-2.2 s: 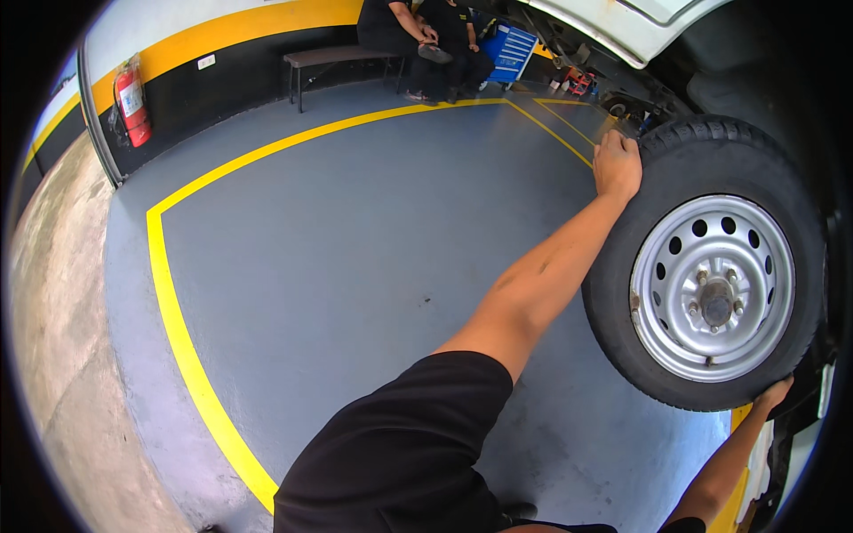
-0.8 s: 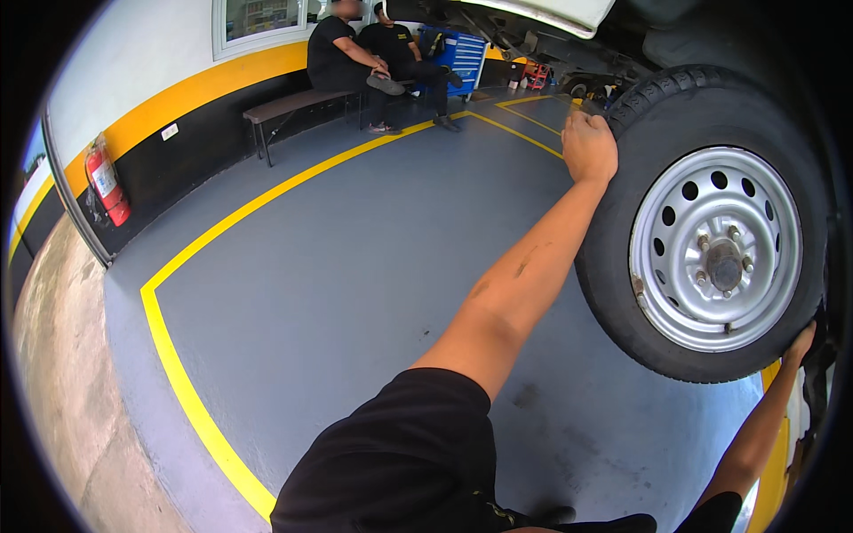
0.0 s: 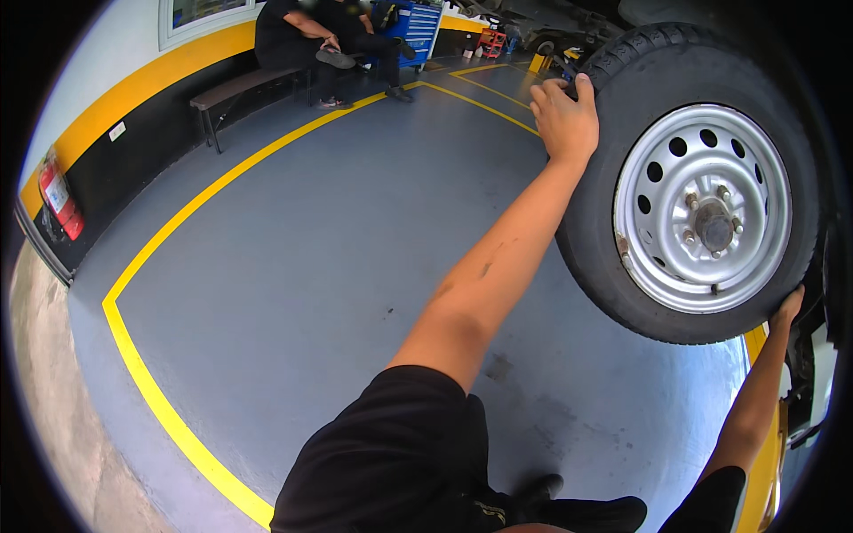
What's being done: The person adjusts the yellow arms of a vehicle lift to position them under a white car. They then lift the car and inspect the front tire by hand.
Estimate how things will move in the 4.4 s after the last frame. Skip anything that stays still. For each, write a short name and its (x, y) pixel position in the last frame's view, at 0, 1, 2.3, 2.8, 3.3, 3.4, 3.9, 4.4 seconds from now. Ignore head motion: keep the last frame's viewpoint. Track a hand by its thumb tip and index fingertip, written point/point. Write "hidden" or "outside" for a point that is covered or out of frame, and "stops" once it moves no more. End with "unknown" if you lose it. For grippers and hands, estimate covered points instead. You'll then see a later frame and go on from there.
black tire on silver steel rim: (701, 197) (689, 197) (690, 196) (681, 194) (681, 193) (683, 194) (689, 193) (699, 194)
left hand: (581, 80)/(566, 92) (555, 60)/(551, 70) (549, 54)/(543, 62) (537, 55)/(531, 58) (527, 64)/(527, 70) (530, 77)/(531, 86) (548, 108)/(550, 110) (549, 103)/(553, 108)
right hand: (795, 291)/(788, 285) (788, 282)/(783, 275) (793, 273)/(788, 272) (794, 266)/(789, 266) (794, 269)/(787, 260) (790, 276)/(780, 266) (801, 277)/(791, 269) (805, 288)/(795, 280)

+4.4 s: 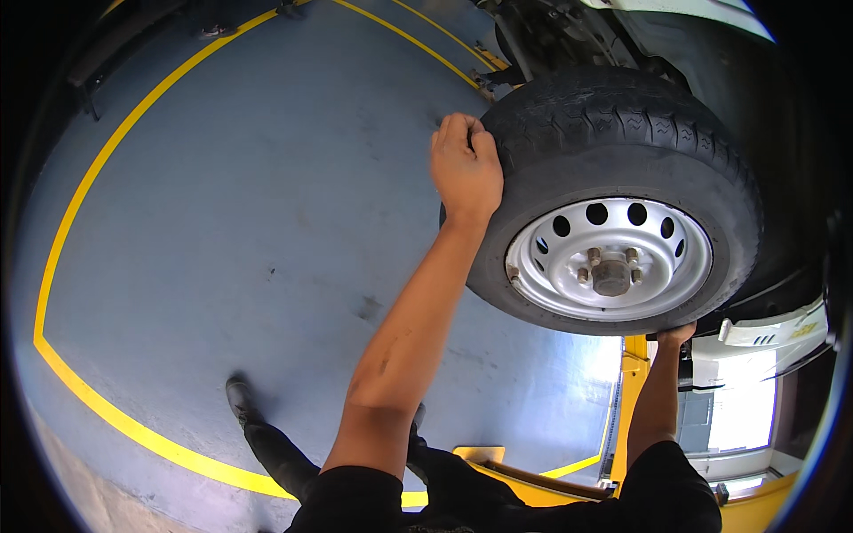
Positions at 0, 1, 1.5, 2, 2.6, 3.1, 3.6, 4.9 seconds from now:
black tire on silver steel rim: (608, 224) (603, 230) (601, 231) (607, 230) (602, 234) (604, 232) (602, 231) (615, 240)
left hand: (473, 132)/(476, 135) (468, 111)/(465, 119) (464, 109)/(464, 113) (461, 117)/(463, 123) (459, 123)/(459, 124) (459, 121)/(462, 126) (453, 117)/(458, 122) (772, 222)/(758, 183)
right hand: (692, 312)/(685, 297) (684, 309)/(676, 294) (681, 311)/(674, 297) (683, 312)/(674, 297) (683, 310)/(675, 295) (683, 311)/(676, 298) (673, 306)/(668, 294) (476, 296)/(460, 280)

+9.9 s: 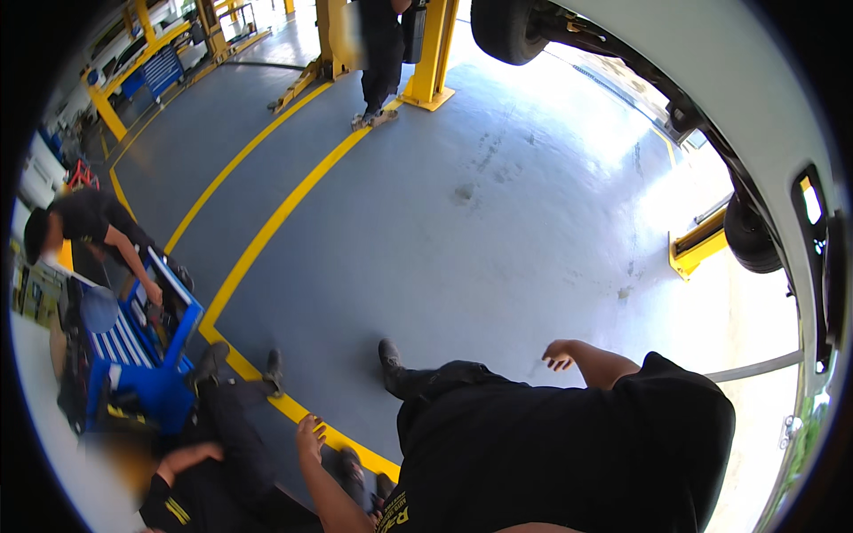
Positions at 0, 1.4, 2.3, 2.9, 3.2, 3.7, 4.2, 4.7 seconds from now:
black tire on silver steel rim: (508, 27) (508, 27) (576, 33) (561, 19) (566, 19) (581, 30) (592, 26) (587, 23)
left hand: (311, 418)/(315, 416) (392, 57)/(387, 61) outside/(586, 11) outside outside outside/(590, 4) outside outside
right hand: (539, 358)/(538, 360) (447, 160)/(450, 168) outside outside outside outside outside outside

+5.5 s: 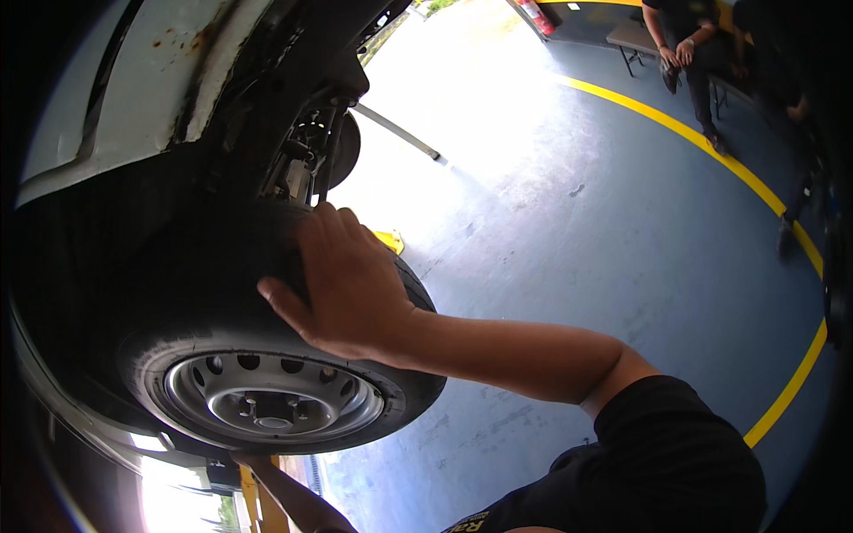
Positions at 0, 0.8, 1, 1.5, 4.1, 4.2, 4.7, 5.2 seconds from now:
black tire on silver steel rim: (273, 364) (319, 308) (325, 281) (326, 267) (328, 275) (340, 272) (328, 303) (303, 305)
left hand: (227, 437)/(230, 427) (255, 414)/(247, 418) (240, 420)/(245, 414) (235, 423)/(237, 409) unknown
right hand: (274, 282)/(310, 235) (332, 203)/(341, 172) (353, 139)/(360, 129) (366, 103)/(372, 102) (420, 293)/(428, 278) (426, 263)/(436, 235) (330, 204)/(334, 131) (432, 508)/(442, 489)

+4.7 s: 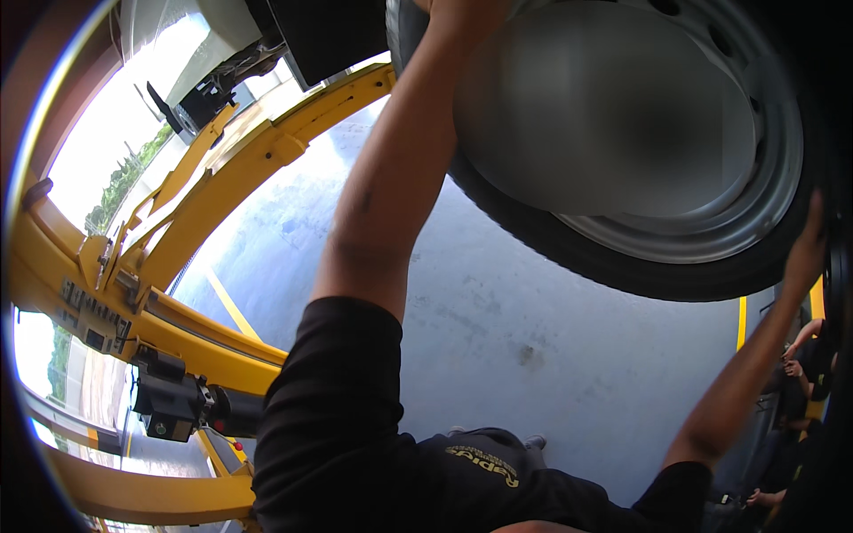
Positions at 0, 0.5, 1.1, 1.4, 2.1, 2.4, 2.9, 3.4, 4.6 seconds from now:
black tire on silver steel rim: (626, 120) (645, 102) (639, 109) (615, 83) (594, 89) (688, 138) (646, 98) (649, 113) (655, 109)

